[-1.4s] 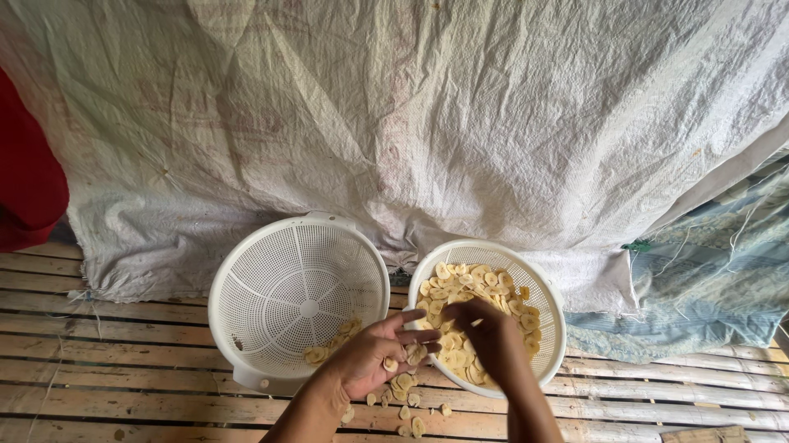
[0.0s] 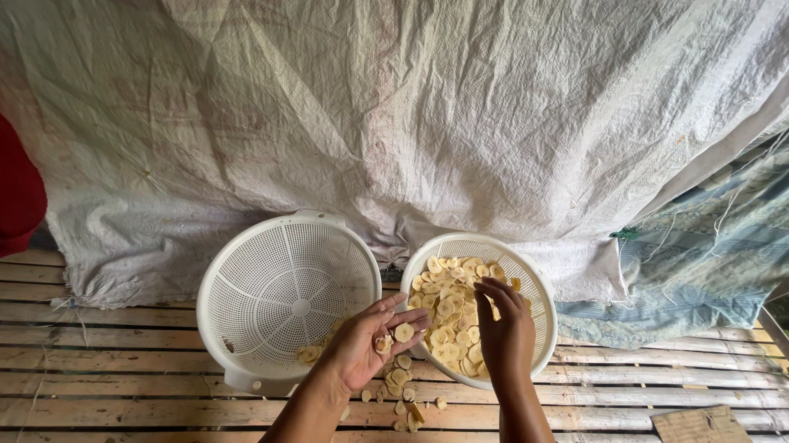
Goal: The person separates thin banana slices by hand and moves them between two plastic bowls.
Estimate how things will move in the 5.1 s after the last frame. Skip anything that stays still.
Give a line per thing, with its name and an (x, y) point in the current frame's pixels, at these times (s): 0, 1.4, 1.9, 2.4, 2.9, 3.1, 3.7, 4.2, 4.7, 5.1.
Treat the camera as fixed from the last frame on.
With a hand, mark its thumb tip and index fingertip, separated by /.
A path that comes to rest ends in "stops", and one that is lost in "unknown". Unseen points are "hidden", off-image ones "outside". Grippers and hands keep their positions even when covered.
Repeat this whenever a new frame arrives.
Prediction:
large white plastic colander: (290, 302) (290, 302) (290, 302) (290, 302) (290, 302) (290, 302) (290, 302) (290, 301) (297, 311) (294, 330)
handful of thin banana slices: (318, 347) (318, 347) (318, 347) (318, 347) (318, 347) (318, 347) (318, 347) (337, 331) (352, 329) (342, 351)
small clump of banana slices: (396, 337) (446, 312) hidden hidden hidden hidden hidden hidden hidden hidden
left hand: (391, 311)/(406, 298) (439, 323)/(442, 308) (396, 370)/(403, 354) (401, 366)/(408, 357) (415, 343)/(420, 341) (408, 332)/(412, 333) (413, 312)/(414, 310) (344, 357)/(344, 329) (347, 365)/(347, 363) (333, 385)/(309, 347)
right hand: (473, 294)/(471, 287) (452, 322)/(453, 313) (498, 301)/(496, 293) (464, 324)/(457, 313) (437, 353)/(434, 342) (439, 350)/(437, 346) (474, 308)/(473, 300) (529, 328)/(558, 320) (530, 328)/(554, 314) (364, 282)/(372, 253)

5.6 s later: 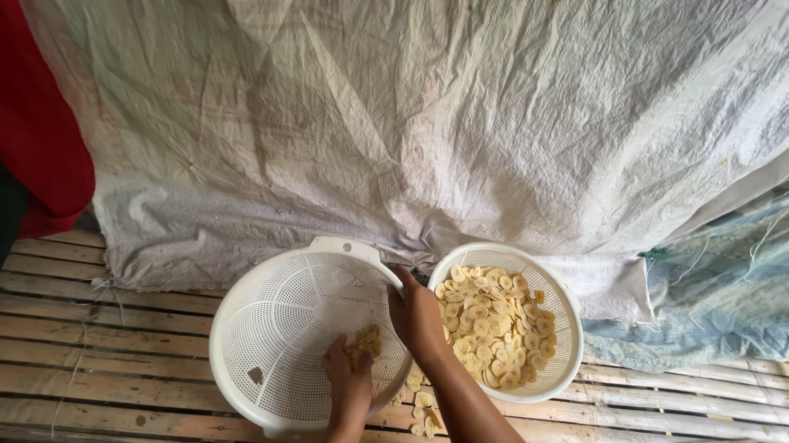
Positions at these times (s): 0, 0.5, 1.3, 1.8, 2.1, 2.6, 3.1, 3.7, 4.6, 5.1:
large white plastic colander: (312, 341) (316, 341) (340, 284) (363, 323) (350, 240) (312, 288) stops
handful of thin banana slices: (364, 345) (393, 350) (381, 310) (325, 359) (306, 375) (315, 334) (376, 327) (400, 331) stops
left hand: (373, 348)/(346, 334) (388, 344)/(390, 335) (349, 332)/(387, 334) (346, 307)/(369, 308) (310, 350)/(326, 351) (304, 310)/(334, 296) (370, 299)/(404, 290) (392, 303)/(420, 299) (398, 311)/(424, 302) (391, 306)/(422, 304)
right hand: (390, 285)/(389, 265) (393, 289)/(386, 265) (451, 279)/(457, 252) (475, 322)/(486, 286) (434, 261)/(447, 241) (381, 278)/(409, 245) (382, 340)/(377, 318) (436, 309)/(429, 302) (410, 345)/(409, 329) (469, 309)/(470, 296)

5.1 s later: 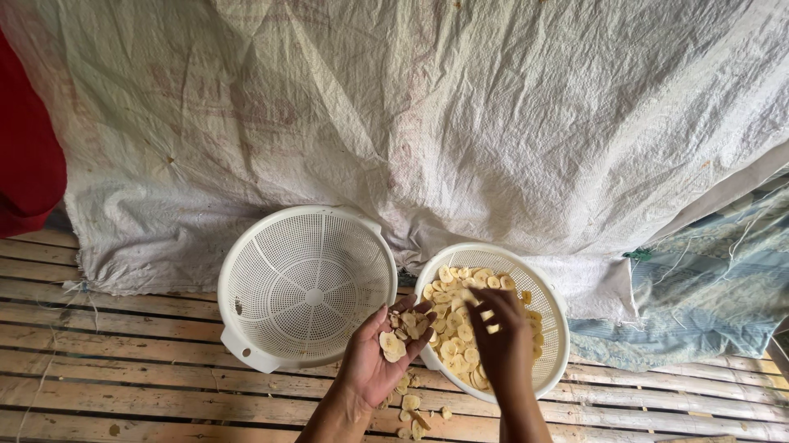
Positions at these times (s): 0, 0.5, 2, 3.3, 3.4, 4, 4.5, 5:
handful of thin banana slices: (402, 332) (393, 350) (409, 337) (408, 340) (404, 338) (399, 345) (395, 344) (402, 350)
left hand: (386, 306)/(416, 304) (381, 316)/(409, 314) (398, 324)/(418, 317) (394, 325)/(414, 320) (391, 327)/(408, 315) (397, 345)/(409, 314) (398, 340)/(407, 327) (402, 341)/(410, 335)
right hand: (464, 308)/(464, 295) (414, 337)/(407, 329) (423, 343)/(417, 329) (479, 301)/(475, 290) (490, 303)/(489, 285) (437, 324)/(436, 317) (456, 313)/(449, 306) (411, 335)/(406, 325)

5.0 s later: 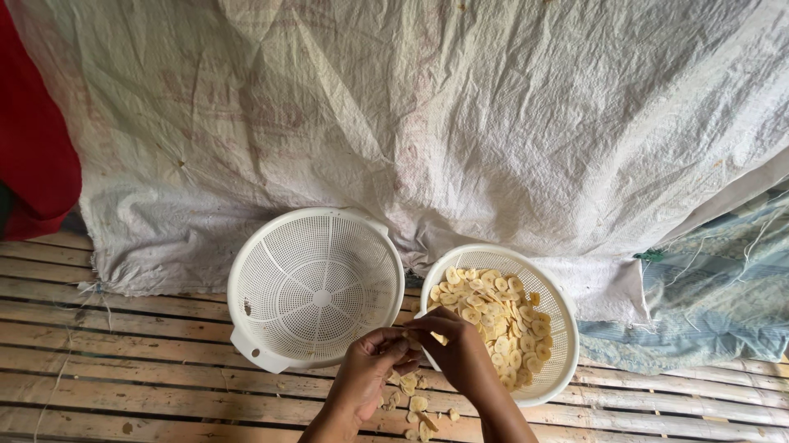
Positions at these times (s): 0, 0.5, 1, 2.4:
left hand: (405, 342)/(413, 336) (399, 340)/(409, 339) (403, 340)/(414, 340) (414, 332)/(409, 311)
right hand: (414, 336)/(409, 326) (411, 342)/(407, 328) (434, 334)/(428, 329) (450, 335)/(439, 324)

